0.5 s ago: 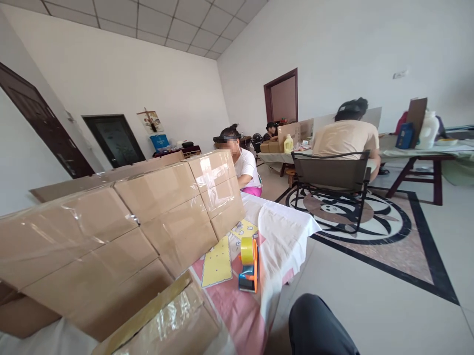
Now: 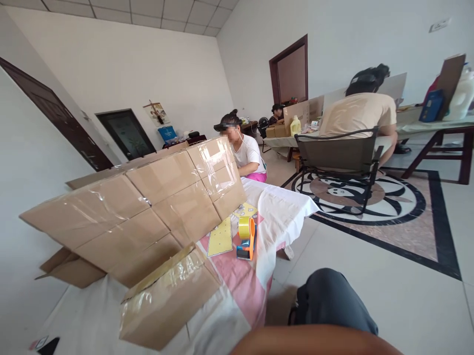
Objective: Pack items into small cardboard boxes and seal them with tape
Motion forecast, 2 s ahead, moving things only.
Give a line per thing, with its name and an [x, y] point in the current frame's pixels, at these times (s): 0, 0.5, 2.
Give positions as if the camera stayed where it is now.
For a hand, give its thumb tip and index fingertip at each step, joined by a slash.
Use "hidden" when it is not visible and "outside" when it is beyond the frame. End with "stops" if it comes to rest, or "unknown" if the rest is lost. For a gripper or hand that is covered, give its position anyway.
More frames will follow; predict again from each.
right hand: outside [242, 230]/[250, 222] [251, 232]/[248, 234]

